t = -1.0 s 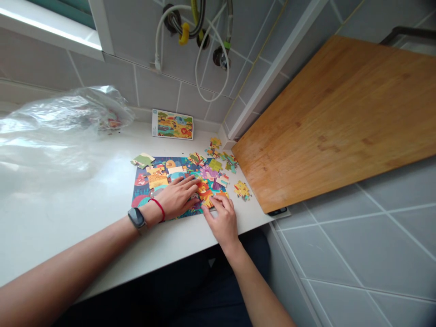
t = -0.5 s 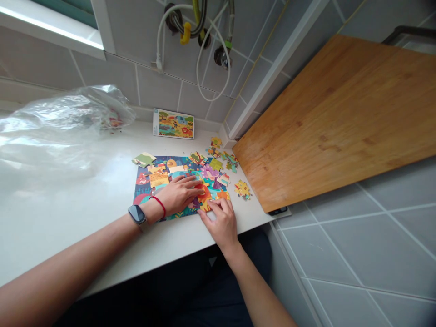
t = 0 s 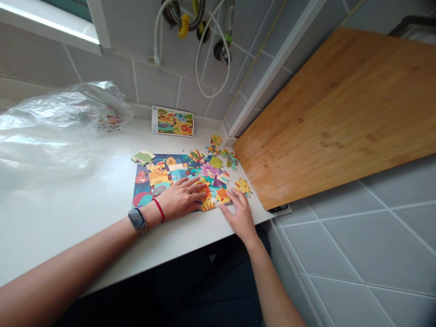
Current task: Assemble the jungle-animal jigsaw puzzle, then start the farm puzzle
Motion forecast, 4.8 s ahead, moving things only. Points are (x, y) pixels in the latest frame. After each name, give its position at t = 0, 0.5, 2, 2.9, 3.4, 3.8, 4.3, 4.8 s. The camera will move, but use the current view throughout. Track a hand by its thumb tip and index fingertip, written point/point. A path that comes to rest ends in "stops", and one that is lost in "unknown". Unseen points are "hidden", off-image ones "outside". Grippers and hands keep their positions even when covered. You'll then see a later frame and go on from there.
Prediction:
blue elephant puzzle section: (177, 171) (177, 171) (177, 171) (177, 171) (177, 171) (177, 171) (168, 168) (174, 175)
yellow leopard and hippo puzzle section: (157, 175) (157, 175) (157, 175) (157, 175) (157, 175) (157, 175) (146, 178) (147, 181)
left hand: (200, 203)/(206, 195) (203, 206)/(211, 199) (205, 196)/(211, 189) (206, 196)/(210, 195) (201, 194)/(210, 193) (192, 191)/(208, 192) (193, 185)/(204, 183) (207, 213)/(219, 203)
right hand: (222, 203)/(225, 191) (227, 207)/(224, 200) (226, 210)/(221, 203) (226, 207)/(223, 203) (227, 207)/(223, 204) (220, 213)/(213, 197) (221, 208)/(213, 196) (222, 206)/(224, 189)

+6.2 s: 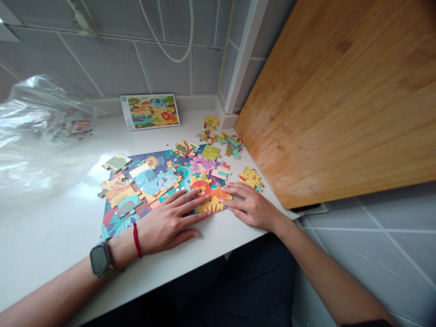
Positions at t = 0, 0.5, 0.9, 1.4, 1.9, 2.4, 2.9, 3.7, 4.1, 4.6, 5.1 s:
yellow patterned puzzle piece: (250, 177) (250, 177) (250, 177) (250, 177) (246, 180) (242, 183) (243, 182) (260, 170) (250, 179) (247, 184) (244, 182)
left hand: (199, 231)/(213, 212) (198, 231)/(213, 217) (195, 219)/(205, 200) (194, 214)/(204, 202) (192, 222)/(199, 220) (193, 213)/(200, 195) (193, 214)/(198, 202) stops
right hand: (231, 206)/(221, 203) (232, 206)/(221, 203) (229, 210)/(223, 189) (235, 191)/(231, 178) (233, 188)/(231, 179) (235, 184)/(236, 174) (239, 184)/(237, 173) (262, 177)/(266, 165) (243, 181)/(247, 173) (241, 187)/(245, 178) (244, 182)/(247, 178)

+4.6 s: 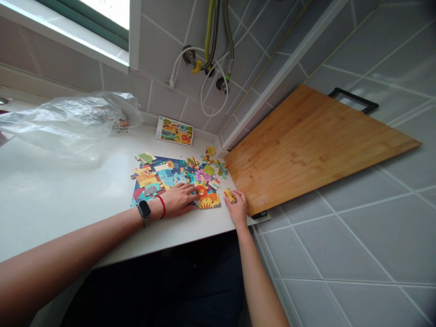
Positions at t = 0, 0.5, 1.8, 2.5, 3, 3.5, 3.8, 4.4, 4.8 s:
right hand: (226, 196)/(229, 192) (230, 192)/(231, 191) (212, 162)/(213, 158) (216, 176)/(216, 173) (213, 181)/(216, 174) (218, 178)/(216, 176) (210, 182)/(208, 179) (210, 193)/(208, 183) (218, 183)/(219, 178)

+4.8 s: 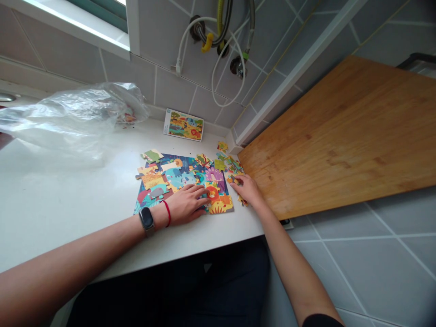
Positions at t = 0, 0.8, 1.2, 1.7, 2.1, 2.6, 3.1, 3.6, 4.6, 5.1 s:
lime green puzzle piece: hidden hidden hidden (234, 168) (241, 160) (242, 154) stops
turquoise and yellow puzzle piece: hidden hidden hidden hidden hidden (234, 161) (233, 158) (241, 162) (223, 190) (224, 189)
right hand: (230, 183)/(232, 177) (229, 179)/(225, 169) (232, 183)/(230, 174) (234, 172)/(232, 163) (239, 171)/(241, 158) (233, 165)/(234, 155) (230, 163)/(233, 154) (241, 159)/(240, 159) (221, 182)/(220, 182) (224, 197)/(221, 183)

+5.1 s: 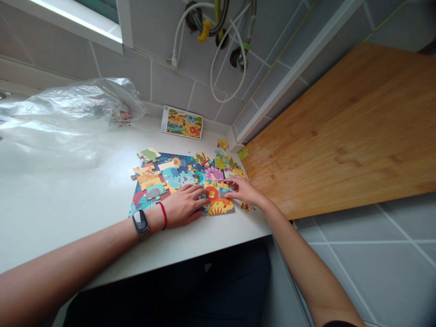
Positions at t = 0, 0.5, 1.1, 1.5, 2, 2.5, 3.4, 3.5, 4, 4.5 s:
blue elephant puzzle section: (178, 175) (178, 175) (178, 175) (178, 175) (178, 175) (178, 175) (189, 178) stops
yellow leopard and hippo puzzle section: (149, 179) (149, 179) (146, 179) (145, 178) (155, 183) (162, 185) (169, 182) (169, 182) (165, 185) (164, 181)
left hand: (204, 211)/(209, 202) (204, 211)/(210, 202) (170, 173)/(174, 173) (138, 205)/(143, 189) (137, 201)/(136, 193) (151, 196)/(154, 189) (149, 197)/(156, 190) (147, 198)/(156, 191) (155, 204)/(162, 193) (183, 215)/(195, 192)
right hand: (224, 197)/(222, 182) (225, 189)/(226, 182) (189, 194)/(192, 191) (141, 188)/(142, 188) (161, 190)/(151, 177) (167, 192)/(160, 179) (186, 181)/(173, 176) (193, 193)/(179, 187) (220, 221)/(223, 202) (222, 213)/(219, 201)

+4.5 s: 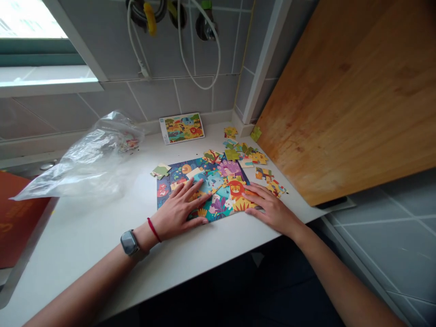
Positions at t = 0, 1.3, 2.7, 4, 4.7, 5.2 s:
orange lion puzzle section: (240, 196) (229, 197) stops
blue elephant puzzle section: (208, 180) (208, 180) (197, 174) (196, 175) (197, 174) (193, 174)
yellow leopard and hippo puzzle section: (183, 189) (183, 189) (182, 192) (183, 199) (186, 198) (183, 201)
left hand: (205, 220)/(211, 194) (147, 176)/(166, 178) (173, 209)/(172, 184) (175, 225)/(177, 189) (170, 209)/(175, 190) (153, 220)/(152, 215)
right hand: (246, 209)/(240, 196) (219, 194)/(213, 186) (190, 189)/(186, 180) (196, 182)/(190, 177) (199, 180)/(191, 175) (177, 208)/(169, 196)

